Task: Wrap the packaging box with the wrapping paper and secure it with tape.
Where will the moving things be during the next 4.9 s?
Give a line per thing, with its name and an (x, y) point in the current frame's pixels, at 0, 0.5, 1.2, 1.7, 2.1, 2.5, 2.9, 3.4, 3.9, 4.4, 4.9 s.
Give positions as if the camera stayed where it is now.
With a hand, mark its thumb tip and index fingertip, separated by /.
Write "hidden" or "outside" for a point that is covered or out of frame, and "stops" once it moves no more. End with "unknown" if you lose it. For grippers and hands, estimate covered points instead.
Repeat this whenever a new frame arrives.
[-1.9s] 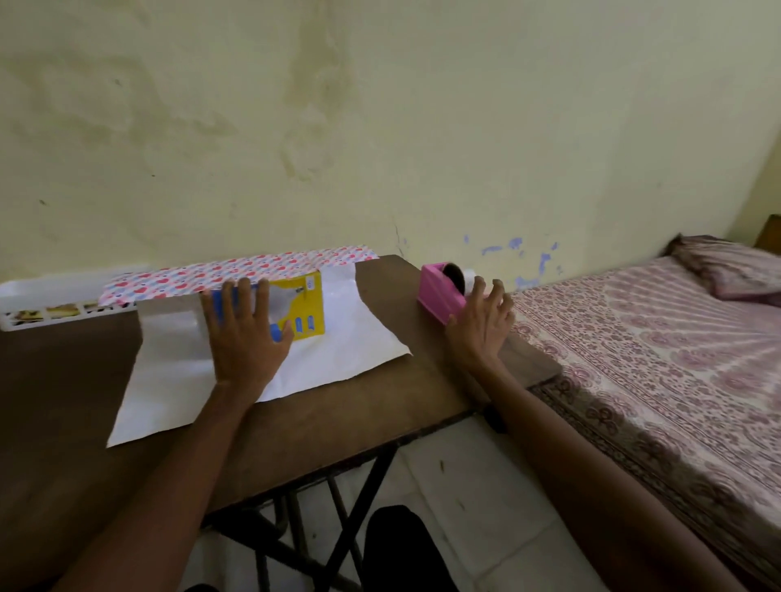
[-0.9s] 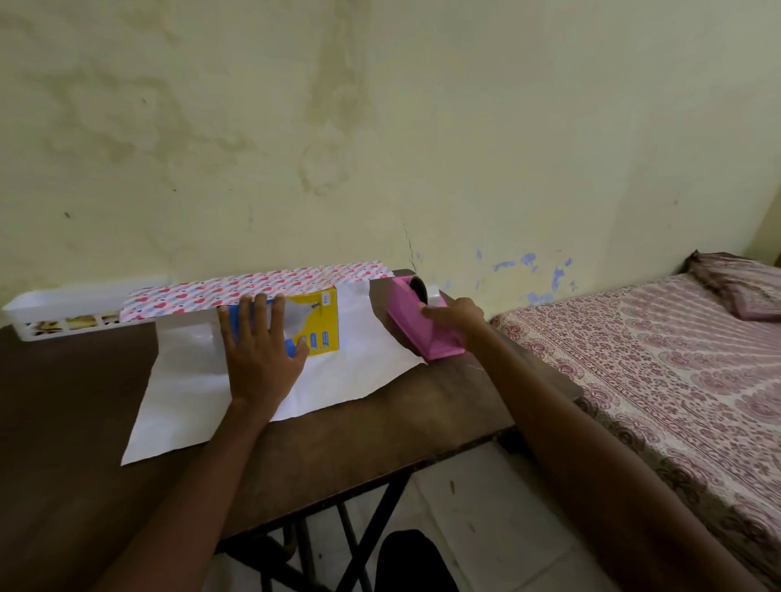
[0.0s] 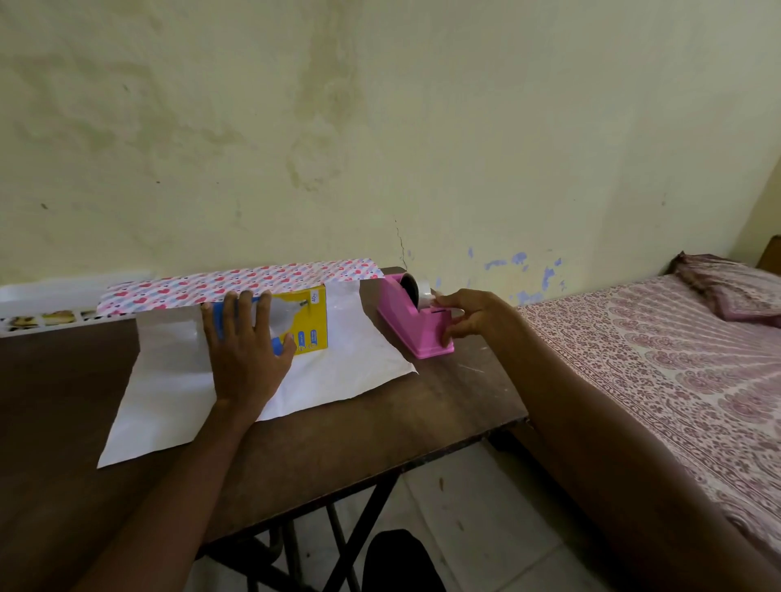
piece of clear tape: hidden hidden hidden (424, 318) (360, 283) (307, 269) (274, 253) (270, 264) (271, 270) (272, 269) (283, 272)
left hand: (286, 333)/(258, 297) (286, 334)/(258, 298) (286, 334)/(259, 298) (286, 332)/(259, 298) (288, 336)/(259, 299) (275, 324)/(259, 294) (263, 327)/(252, 300) (250, 280)/(235, 254) (269, 269)/(265, 269) (265, 283)/(267, 280) (271, 285)/(270, 281)
right hand: (431, 307)/(434, 312) (437, 304)/(433, 311) (441, 330)/(448, 334) (423, 320)/(422, 330) (369, 296)/(362, 290) (302, 292)/(304, 269) (280, 301)/(275, 250) (287, 293)/(274, 261) (284, 293)/(277, 266) (291, 302)/(277, 270) (300, 275)/(289, 263)

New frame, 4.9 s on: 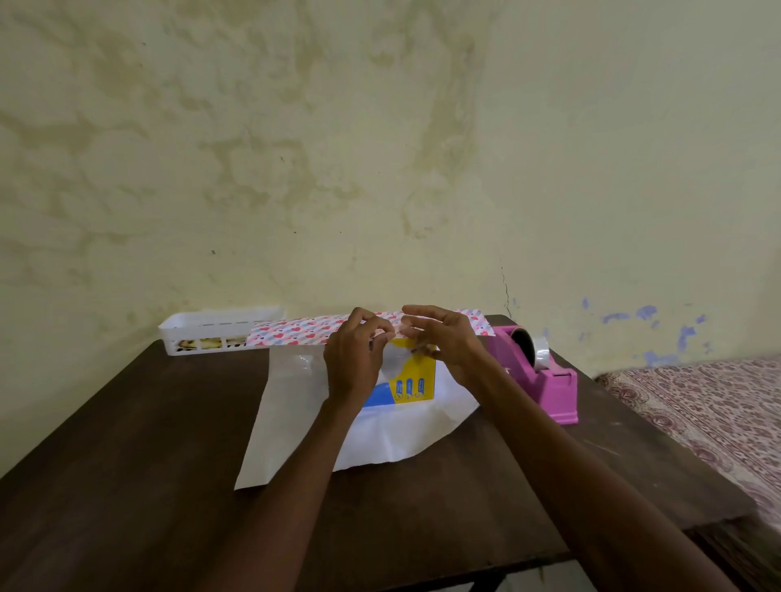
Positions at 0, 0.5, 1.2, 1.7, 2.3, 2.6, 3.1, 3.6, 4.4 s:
piece of clear tape: (399, 321) (396, 331) (406, 320) (387, 336) (382, 338) (381, 341) (380, 340) (381, 338) hidden
left hand: (387, 332)/(386, 329) (390, 333)/(388, 331) (388, 342)/(380, 317) (388, 342)/(377, 310) (385, 341)/(366, 304) (384, 337)/(368, 304) (385, 339)/(369, 305) (379, 345)/(383, 328) (378, 354)/(391, 329)
right hand: (415, 325)/(405, 312) (406, 335)/(398, 331) (409, 319)/(407, 316) (390, 331)/(393, 340) (386, 331)/(390, 342) (388, 326)/(394, 340) (386, 329)/(399, 338) (383, 327)/(409, 340) (408, 349)/(420, 339)

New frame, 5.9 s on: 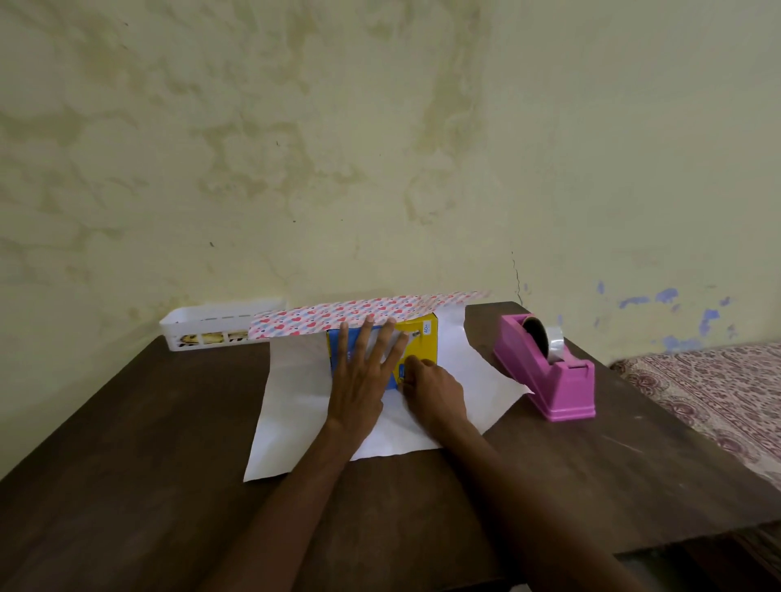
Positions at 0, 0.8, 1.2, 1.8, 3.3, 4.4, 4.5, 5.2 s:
piece of clear tape: hidden hidden hidden hidden (589, 383) (427, 320) stops
left hand: (366, 387)/(397, 333) (396, 379)/(409, 322) (398, 386)/(410, 330) (398, 397)/(407, 334) (391, 401)/(403, 337) (398, 384)/(408, 330) (400, 387)/(407, 330) (408, 389)/(407, 329)
right hand: (401, 376)/(408, 373) (424, 392)/(418, 390) (549, 335)/(551, 343) (564, 363)/(573, 364) (593, 387)/(598, 394) (427, 314)/(432, 314) (427, 316)/(432, 317) (424, 318)/(428, 321)

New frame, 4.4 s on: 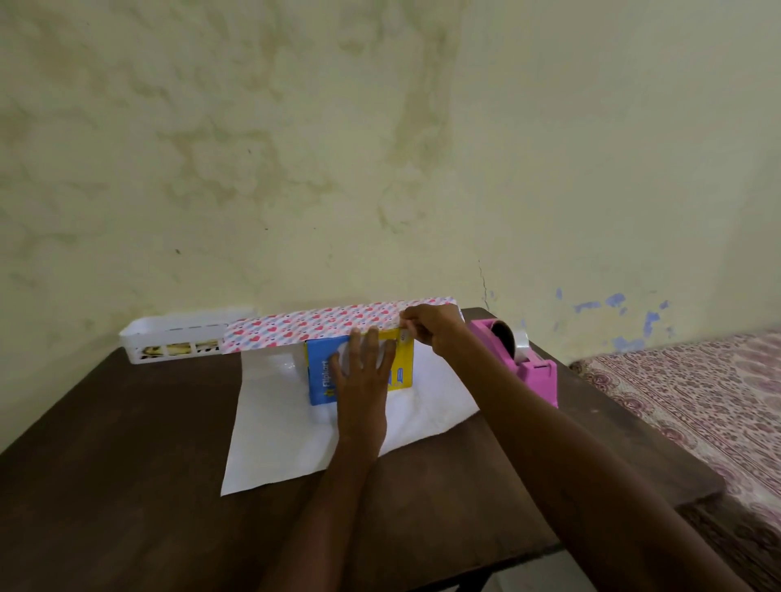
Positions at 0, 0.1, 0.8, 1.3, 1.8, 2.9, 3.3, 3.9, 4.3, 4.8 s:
right hand: (402, 320)/(408, 320) (402, 321)/(407, 323) (399, 324)/(403, 327) (400, 326)/(415, 334) (417, 312)/(423, 331) (408, 331)/(408, 324) (398, 373)/(401, 330) (544, 338)/(548, 348) (537, 357)/(541, 369) (541, 361)/(539, 365)

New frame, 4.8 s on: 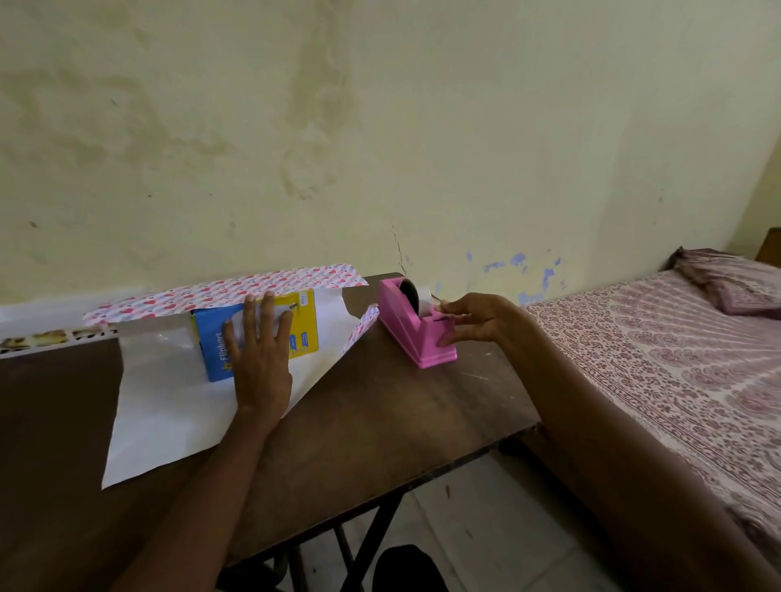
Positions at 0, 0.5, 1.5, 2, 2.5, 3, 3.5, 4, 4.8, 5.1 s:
piece of clear tape: hidden hidden hidden (451, 339) (341, 296) (254, 294) (210, 304) (205, 308) (206, 310) (213, 311)
left hand: (271, 365)/(281, 312) (270, 366)/(280, 314) (270, 360)/(281, 313) (272, 355)/(281, 312) (273, 347)/(282, 305) (219, 330)/(208, 303) (211, 317)/(191, 312) (209, 330)/(189, 314) (217, 347)/(191, 317) (217, 342)/(192, 314)
right hand: (438, 314)/(438, 318) (440, 320)/(440, 317) (442, 329)/(438, 333) (457, 339)/(457, 344) (354, 303)/(344, 304) (258, 293)/(256, 297) (218, 300)/(212, 302) (218, 306)/(207, 306) (207, 297)/(238, 291) (232, 293)/(241, 292)

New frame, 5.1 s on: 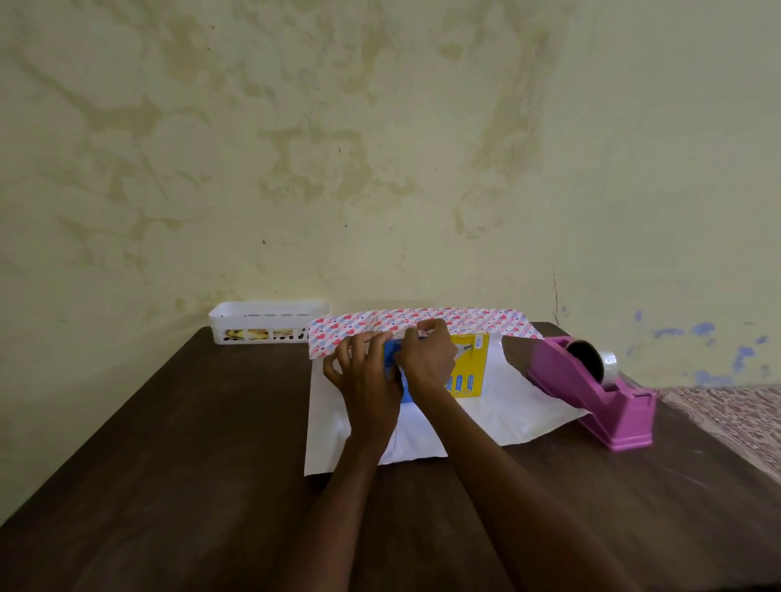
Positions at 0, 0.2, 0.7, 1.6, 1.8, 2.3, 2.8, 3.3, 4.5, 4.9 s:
heart-patterned wrapping paper: (427, 386) (427, 385) (427, 385) (432, 380) (437, 378) (446, 372) (443, 371) (441, 368) (451, 397) (448, 411)
left hand: (396, 369)/(382, 340) (398, 365)/(381, 339) (392, 372)/(382, 340) (415, 389)/(416, 339) (432, 348)/(422, 343) (438, 374)/(429, 315) (441, 372)/(435, 323) (430, 374)/(426, 317) (444, 338)/(432, 346) (432, 352)/(436, 348)
right hand: (417, 325)/(423, 326) (419, 322)/(418, 325) (393, 358)/(417, 327) (467, 384)/(451, 335) (464, 377)/(456, 338) (471, 378)/(466, 374) (453, 374)/(449, 328) (452, 375)/(442, 319) (484, 352)/(472, 348) (469, 366)/(470, 358)

